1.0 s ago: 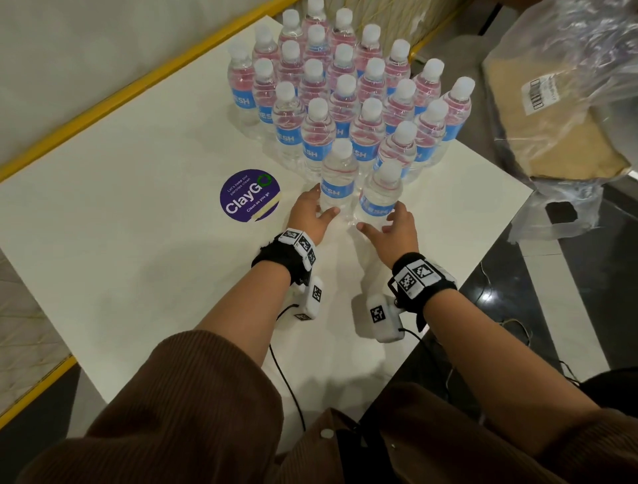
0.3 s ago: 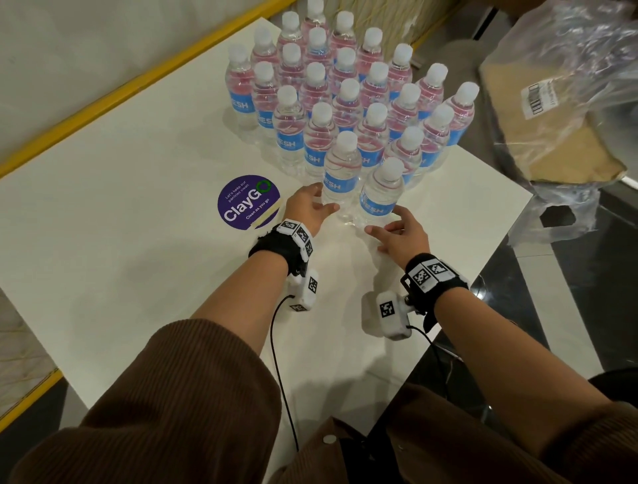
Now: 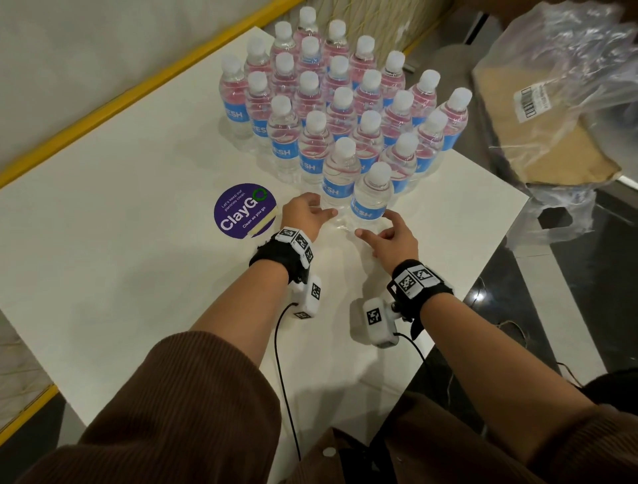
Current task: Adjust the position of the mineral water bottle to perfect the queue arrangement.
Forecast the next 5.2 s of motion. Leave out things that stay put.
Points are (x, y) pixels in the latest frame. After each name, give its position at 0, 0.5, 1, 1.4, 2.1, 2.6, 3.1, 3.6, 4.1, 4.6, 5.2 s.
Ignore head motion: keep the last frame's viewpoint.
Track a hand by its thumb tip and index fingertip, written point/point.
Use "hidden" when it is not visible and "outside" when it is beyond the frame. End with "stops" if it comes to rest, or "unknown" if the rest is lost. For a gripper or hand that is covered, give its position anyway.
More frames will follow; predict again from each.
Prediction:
left hand: (336, 209)/(319, 199) (337, 209)/(321, 201) (340, 228)/(317, 206) (401, 174)/(392, 144) (395, 178)/(384, 156) (413, 173)/(390, 150) (410, 144)/(411, 130) (419, 144)/(410, 126) (448, 118)/(447, 109) (443, 122)/(439, 109) (441, 120)/(440, 105)
right hand: (356, 227)/(377, 212) (362, 226)/(381, 210) (390, 231)/(411, 210) (413, 165)/(425, 140) (407, 140)/(403, 117) (427, 127)/(423, 113) (446, 129)/(434, 109) (446, 126)/(435, 109) (490, 95)/(478, 75) (466, 102)/(454, 82) (466, 104)/(443, 90)

